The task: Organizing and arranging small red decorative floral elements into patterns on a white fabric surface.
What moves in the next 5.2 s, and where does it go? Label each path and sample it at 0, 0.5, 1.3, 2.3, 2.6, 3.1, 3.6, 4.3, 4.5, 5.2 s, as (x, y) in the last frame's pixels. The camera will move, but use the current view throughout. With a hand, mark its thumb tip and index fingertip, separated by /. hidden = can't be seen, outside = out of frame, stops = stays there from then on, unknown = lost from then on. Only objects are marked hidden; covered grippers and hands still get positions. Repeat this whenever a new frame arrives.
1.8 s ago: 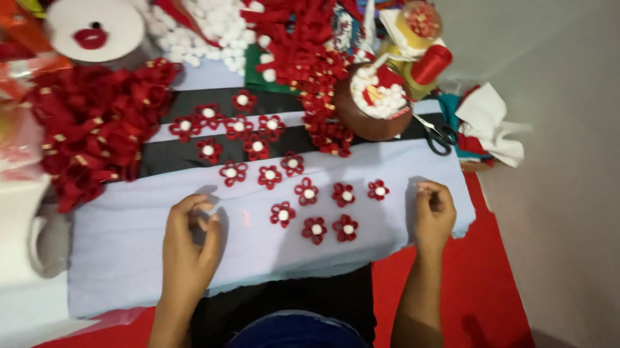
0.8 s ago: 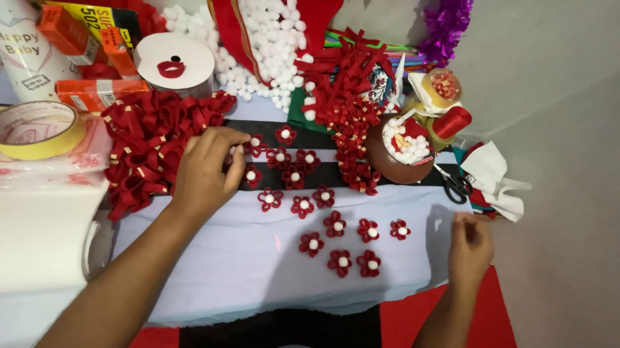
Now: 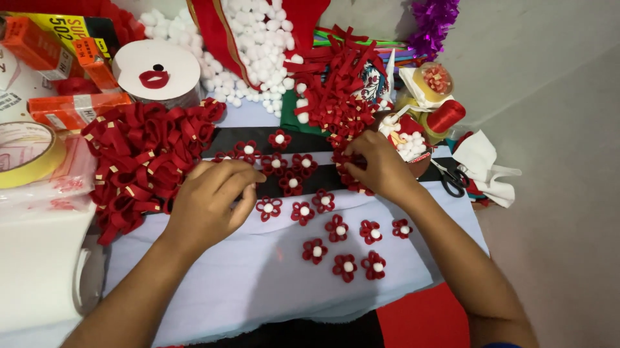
small red ribbon loop: hidden (364, 149) (235, 225) hidden hidden hidden hidden hidden hidden hidden
small red ribbon loop: hidden hidden (335, 171) (335, 171) (335, 171) (335, 174) (339, 169) (230, 207) (226, 207) (223, 208)
left hand: (254, 181)/(260, 179) (252, 176)/(257, 176) (214, 154)/(221, 147) (223, 218)/(225, 220) (219, 219)/(225, 203) (208, 205)/(216, 196) (210, 204)/(216, 198) (210, 208)/(216, 203) (208, 210)/(216, 199) (210, 213)/(212, 196)
right hand: (346, 167)/(348, 154) (360, 158)/(368, 149) (233, 229)/(240, 223) (384, 165)/(379, 165) (388, 168)/(384, 163) (335, 180)/(335, 171) (343, 176)/(338, 167) (236, 211)/(239, 206) stops

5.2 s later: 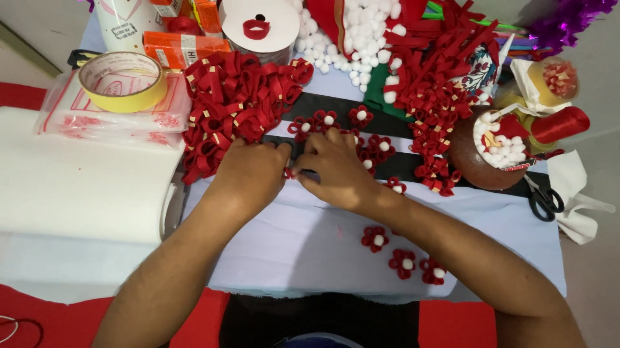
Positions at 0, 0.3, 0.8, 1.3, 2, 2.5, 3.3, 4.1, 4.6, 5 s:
small red ribbon loop: hidden hidden hidden hidden hidden (421, 173) (367, 184) (368, 183) (363, 172) (364, 174)
left hand: (276, 177)/(281, 161) (275, 179)/(280, 163) (278, 179)/(281, 164) (280, 186)/(281, 166) (336, 154)/(326, 150) (335, 158)/(328, 155) (364, 193)/(369, 167) (363, 186)/(364, 176) (362, 178)/(364, 173) (361, 178)/(364, 178)
right hand: (299, 179)/(303, 175) (299, 180)/(303, 177) (303, 183)/(305, 177) (306, 186)/(305, 181) (454, 164)/(451, 159) (419, 181)/(422, 174) (376, 190)/(369, 183) (369, 188)/(377, 171) (364, 179)/(371, 166) (366, 178)/(369, 165)

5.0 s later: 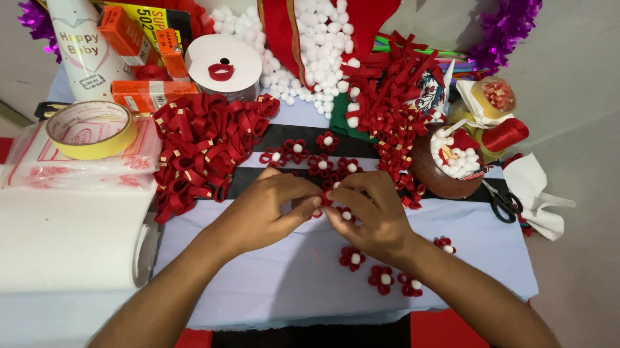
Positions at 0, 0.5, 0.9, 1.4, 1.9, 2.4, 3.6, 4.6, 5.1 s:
small red ribbon loop: (325, 198) (320, 203) (318, 205) (316, 199) (311, 202) (277, 219) (271, 215) stops
left hand: (321, 202)/(326, 202) (317, 200)/(324, 207) (315, 199)/(324, 209) (315, 209)/(313, 181) (306, 207)/(310, 191) (277, 165)/(270, 162) (276, 168)/(271, 166) (281, 172)/(277, 165) (286, 171)/(281, 169)
right hand: (326, 202)/(327, 189) (319, 208)/(322, 191) (316, 211)/(320, 194) (316, 201)/(322, 189) (320, 200)/(316, 203) (284, 221)/(287, 221) (275, 219)/(278, 220) (397, 182)/(398, 178) (376, 193)/(375, 187)

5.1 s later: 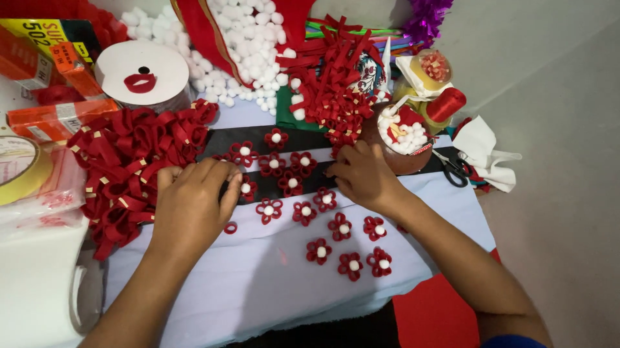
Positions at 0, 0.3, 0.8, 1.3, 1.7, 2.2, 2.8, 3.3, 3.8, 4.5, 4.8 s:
small red ribbon loop: (329, 174) (330, 173) (281, 197) (214, 245) (217, 243) (225, 237) stops
left hand: (237, 179)/(232, 177) (238, 178)/(232, 177) (224, 171)/(217, 167) (216, 162)/(211, 159) (217, 161)/(212, 160) (220, 164)/(216, 160) (221, 165)/(219, 162) (222, 167)/(221, 162) (231, 182)/(230, 183) (236, 246)/(219, 240) (233, 245)/(223, 239)
right hand: (338, 182)/(336, 177) (336, 180)/(336, 174) (287, 205)/(283, 197) (214, 253)/(220, 246) (219, 247)/(221, 241) (225, 240)/(230, 239) (226, 241)/(231, 238) (267, 217)/(272, 212) (435, 203)/(431, 200) (506, 246)/(493, 244) (490, 239)/(481, 237)

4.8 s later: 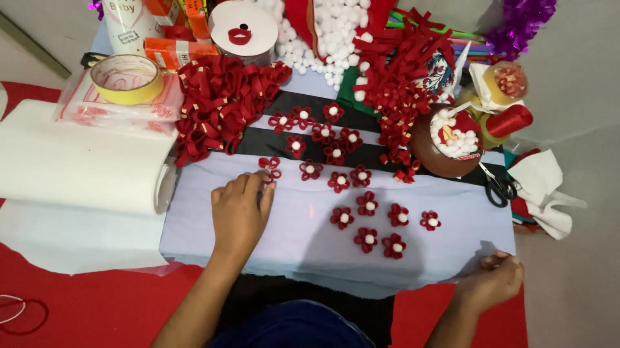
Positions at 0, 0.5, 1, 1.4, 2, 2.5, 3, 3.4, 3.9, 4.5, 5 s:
right hand: (509, 260)/(499, 255) (507, 253)/(492, 249) (507, 251)/(491, 247) (503, 248)/(486, 247) (496, 248)/(479, 249) (492, 245)/(477, 245) (489, 246)/(478, 246) (487, 245)/(475, 243) stops

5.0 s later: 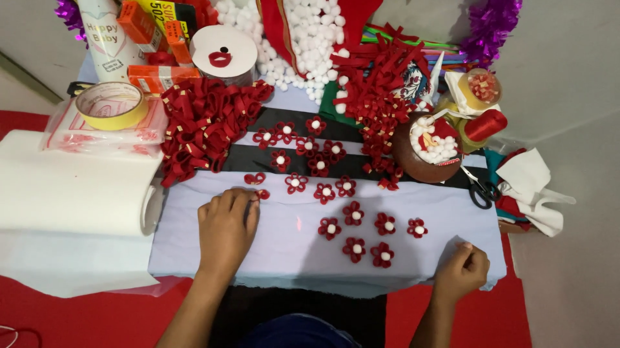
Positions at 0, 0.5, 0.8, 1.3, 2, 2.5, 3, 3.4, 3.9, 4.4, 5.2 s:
small red ribbon loop: (263, 194) (263, 194) (263, 194) (276, 225) (266, 223) stops
small red ribbon loop: (256, 196) (255, 204) (260, 214) (257, 217) (247, 192) stops
left hand: (254, 205)/(253, 197) (253, 212)/(252, 205) (260, 222)/(259, 216) (255, 226)/(254, 219) (243, 200)/(243, 196) (249, 196)/(245, 192) (246, 192)/(244, 188) (245, 192)/(242, 186) (248, 195)/(241, 183) (233, 202)/(229, 195) (253, 237)/(259, 227)
right hand: (469, 246)/(458, 249) (346, 248)/(340, 243) (276, 234)/(278, 214) (273, 229)/(278, 223) (263, 228)/(262, 223) (262, 227)/(260, 224) (261, 228)/(259, 225) (262, 228)/(259, 225) (263, 228)/(259, 225) stops

